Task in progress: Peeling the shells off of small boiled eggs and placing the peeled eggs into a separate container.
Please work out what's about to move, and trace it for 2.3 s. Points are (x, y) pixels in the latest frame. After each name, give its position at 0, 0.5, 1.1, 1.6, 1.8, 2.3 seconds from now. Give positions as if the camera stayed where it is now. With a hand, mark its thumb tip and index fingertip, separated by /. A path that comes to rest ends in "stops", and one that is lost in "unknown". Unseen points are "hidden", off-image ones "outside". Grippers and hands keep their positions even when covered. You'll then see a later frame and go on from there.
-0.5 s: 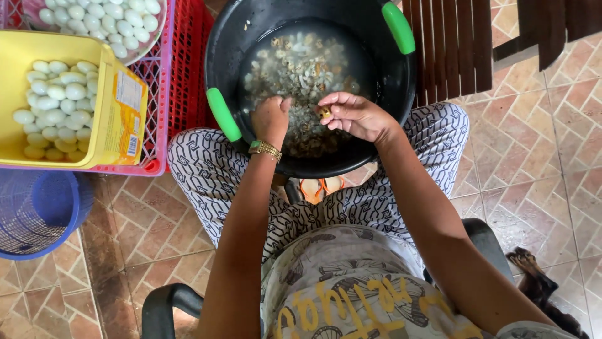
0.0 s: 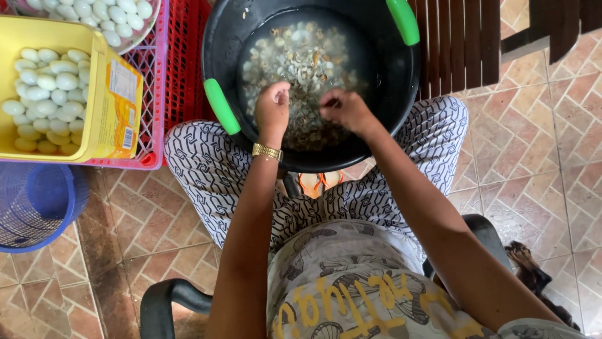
small speckled quail egg: (330, 105) (325, 127) (313, 99) (313, 106) (313, 106) (312, 99)
left hand: (286, 95)/(291, 86) (298, 96)/(300, 90) (320, 107)/(315, 90) (321, 113)/(317, 97) (320, 111)/(317, 96) (317, 107)/(313, 89)
right hand: (318, 116)/(320, 105) (318, 130)/(315, 124) (320, 103)/(323, 100) (320, 106)/(321, 103) (321, 106)/(322, 104) (320, 100)/(319, 102)

